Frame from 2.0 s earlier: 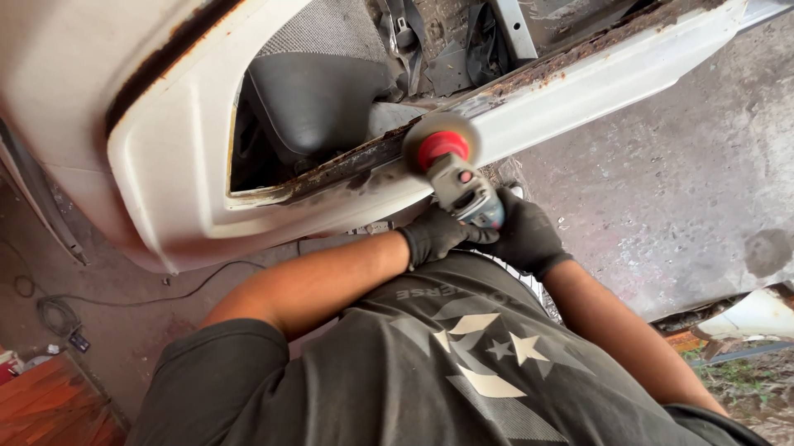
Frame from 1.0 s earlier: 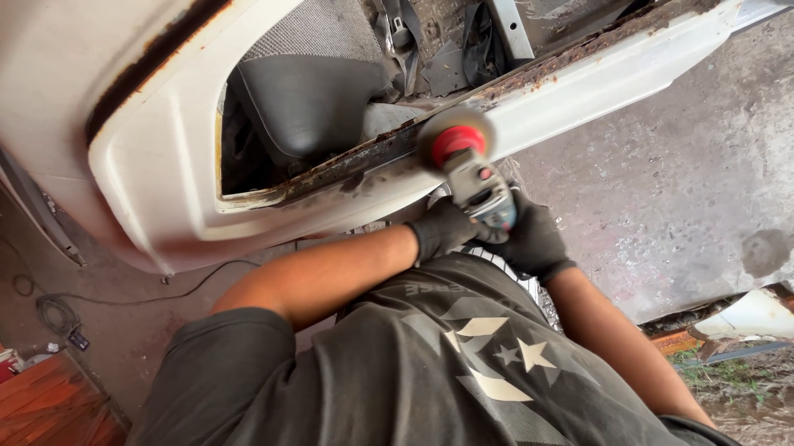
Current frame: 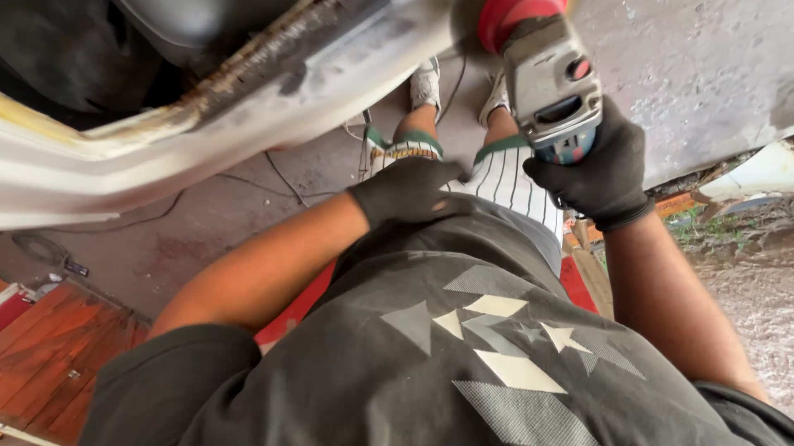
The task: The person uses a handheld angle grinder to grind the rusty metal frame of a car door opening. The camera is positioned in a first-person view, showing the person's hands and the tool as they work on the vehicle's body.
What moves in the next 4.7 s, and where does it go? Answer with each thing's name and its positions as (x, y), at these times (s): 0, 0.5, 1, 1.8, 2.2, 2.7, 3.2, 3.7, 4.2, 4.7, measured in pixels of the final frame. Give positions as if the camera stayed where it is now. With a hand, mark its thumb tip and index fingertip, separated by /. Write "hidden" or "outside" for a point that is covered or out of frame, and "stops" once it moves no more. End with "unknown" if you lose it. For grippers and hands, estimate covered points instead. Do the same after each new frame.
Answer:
angle grinder with red backing pad: (556, 99) (649, 125) (635, 154) (468, 96) (516, 80) (496, 82) (501, 84) (518, 81) (532, 78) (535, 74)
left hand: (464, 208)/(469, 184) (511, 246)/(512, 234) (654, 258)/(612, 217) (480, 150)/(504, 135) (519, 123)/(535, 114) (506, 134)/(516, 126) (504, 131)/(511, 125) (523, 124)/(525, 121) (534, 124)/(532, 123) (540, 116)/(533, 118)
right hand: (537, 157)/(562, 120) (609, 178)/(649, 125) (618, 227)/(645, 170) (486, 168)/(495, 105) (507, 159)/(519, 109) (491, 166)/(504, 105) (495, 164)/(505, 117) (500, 164)/(506, 121) (495, 169)/(507, 129) (511, 158)/(520, 113)

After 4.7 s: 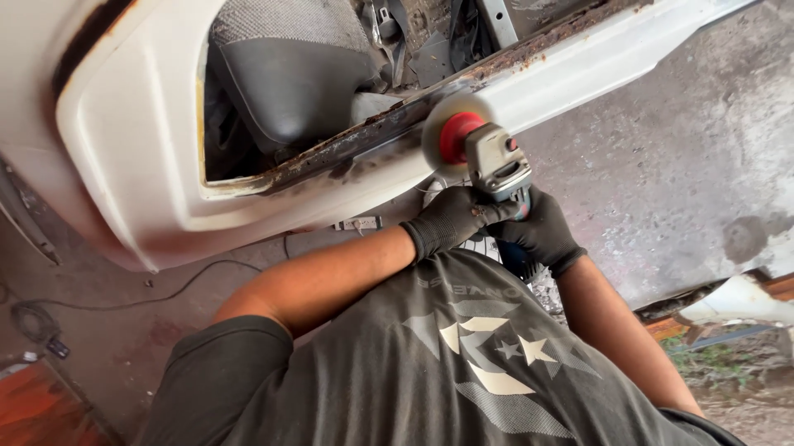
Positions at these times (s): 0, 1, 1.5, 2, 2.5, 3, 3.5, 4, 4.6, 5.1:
angle grinder with red backing pad: (501, 173) (480, 176) (468, 180) (513, 153) (484, 154) (506, 139) (508, 124) (506, 131) (539, 116) (531, 125)
left hand: (504, 196)/(502, 201) (497, 195)/(492, 204) (489, 198)/(482, 211) (525, 171)/(517, 189) (515, 169)/(518, 186) (541, 139)/(547, 153) (557, 139)/(554, 164) (531, 143)/(534, 176) (570, 129)/(577, 151) (554, 132)/(560, 160)
right hand: (489, 228)/(494, 199) (477, 231)/(480, 199) (474, 236)/(477, 202) (510, 209)/(521, 185) (513, 209)/(519, 168) (530, 194)/(529, 156) (542, 172)/(533, 132) (540, 187)/(540, 154) (575, 175)/(575, 138) (566, 182)/(566, 132)

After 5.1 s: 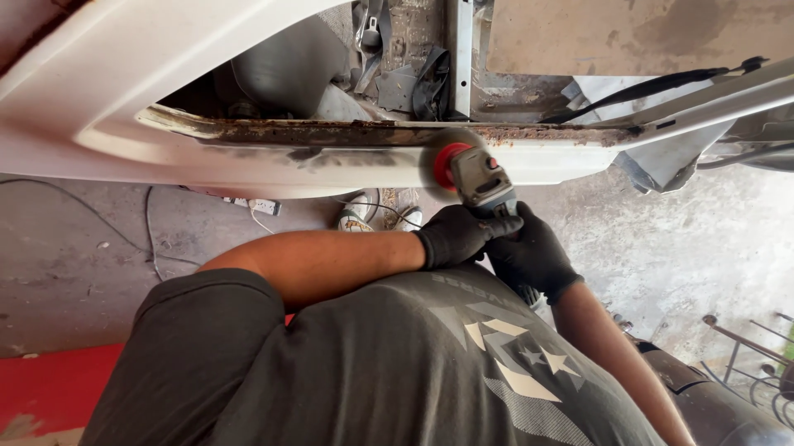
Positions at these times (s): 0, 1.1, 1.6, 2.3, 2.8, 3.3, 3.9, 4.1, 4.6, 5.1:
angle grinder with red backing pad: (489, 192) (497, 195) (467, 192) (498, 182) (522, 180) (512, 180) (496, 180) (519, 182) (488, 180) (537, 180)
left hand: (517, 209)/(505, 229) (525, 224)/(501, 240) (506, 241)/(489, 241) (509, 207)/(510, 222) (538, 207)/(538, 221) (529, 202)/(529, 218) (507, 205)/(510, 220) (531, 200)/(532, 217) (499, 206)/(502, 222) (546, 199)/(548, 218)
right hand: (492, 245)/(503, 207) (494, 246)/(506, 228) (467, 244)/(480, 205) (481, 229)/(493, 214) (504, 222)/(520, 215) (494, 221)/(509, 213) (478, 224)/(492, 210) (501, 222)/(516, 213) (471, 224)/(485, 207) (522, 223)/(534, 212)

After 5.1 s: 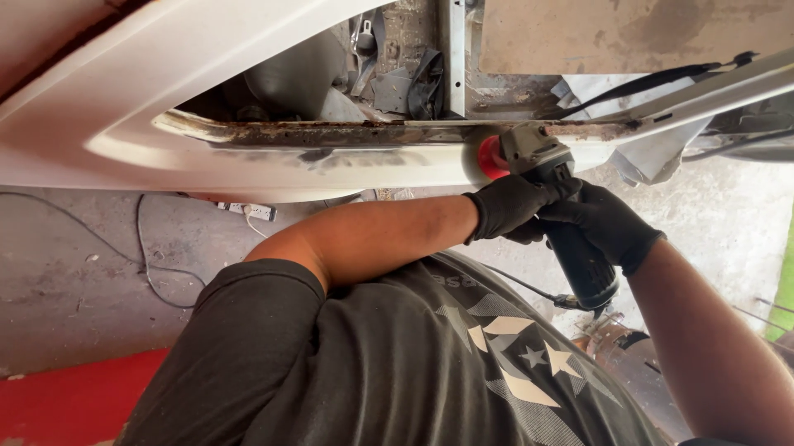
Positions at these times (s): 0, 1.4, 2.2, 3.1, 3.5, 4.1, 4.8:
angle grinder with red backing pad: (547, 171) (536, 174) (544, 185) (426, 312) (419, 361) (535, 306) (469, 218)
left hand: (558, 189)/(559, 207) (555, 191)/(552, 208) (561, 203)/(546, 211) (437, 353)/(442, 337) (437, 388)/(418, 343) (564, 355)/(553, 344) (490, 240)/(485, 249)
right hand: (535, 213)/(544, 203) (521, 216)/(531, 202) (527, 221)/(534, 214) (427, 373)/(444, 319) (441, 411)/(445, 375) (526, 336)/(535, 303) (473, 258)/(479, 243)

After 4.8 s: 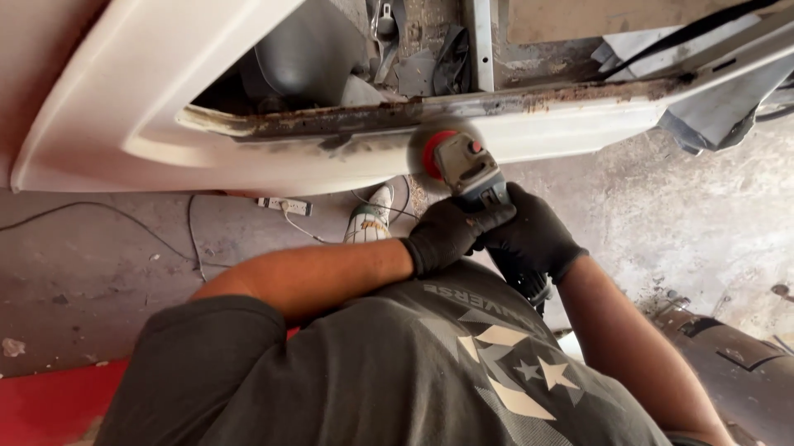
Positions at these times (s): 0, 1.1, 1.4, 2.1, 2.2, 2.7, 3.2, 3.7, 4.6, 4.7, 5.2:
angle grinder with red backing pad: (479, 182) (505, 161) (509, 163) (512, 162) (509, 165) (511, 162) (510, 175) (498, 163) (519, 160) stops
left hand: (500, 201)/(499, 214) (525, 179)/(520, 208) (523, 186)/(517, 213) (522, 183)/(518, 209) (517, 183)/(518, 213) (521, 176)/(517, 205) (532, 191)/(521, 214) (516, 184)/(507, 210) (537, 184)/(524, 205) stops
right hand: (486, 224)/(493, 209) (495, 222)/(508, 193) (496, 228)/(506, 195) (493, 222)/(506, 194) (492, 230)/(503, 198) (491, 225)/(502, 195) (491, 241)/(502, 207) (488, 230)/(496, 199) (503, 221)/(514, 193) (505, 222)/(516, 195) (506, 219)/(515, 188)

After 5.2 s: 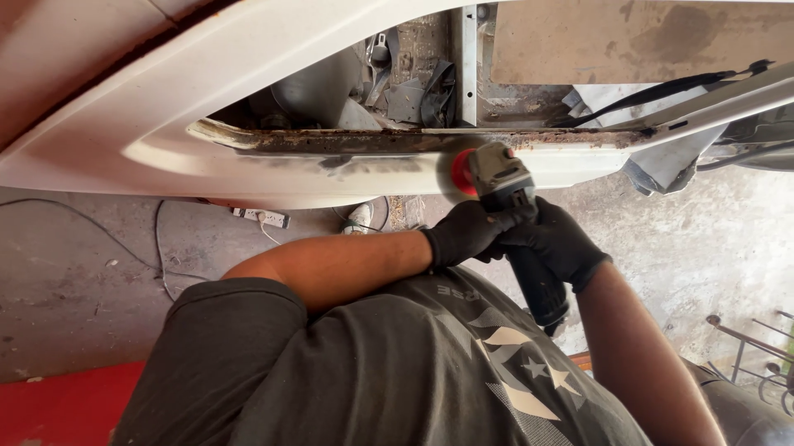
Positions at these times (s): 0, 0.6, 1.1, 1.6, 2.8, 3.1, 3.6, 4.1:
angle grinder with red backing pad: (507, 190) (532, 229) (507, 212) (512, 187) (511, 178) (511, 178) (499, 180) (497, 188)
left hand: (524, 214)/(511, 233) (552, 264)/(532, 269) (531, 230)/(514, 250) (525, 204)/(517, 229) (516, 194)/(515, 216) (510, 197)/(511, 218) (506, 198)/(502, 219) (503, 204)/(496, 227)
right hand: (495, 244)/(504, 217) (509, 282)/(523, 253) (502, 260)/(508, 232) (508, 228)/(508, 209) (498, 211)/(501, 202) (497, 215)/(499, 205) (489, 218)/(489, 205) (482, 228)/(486, 211)

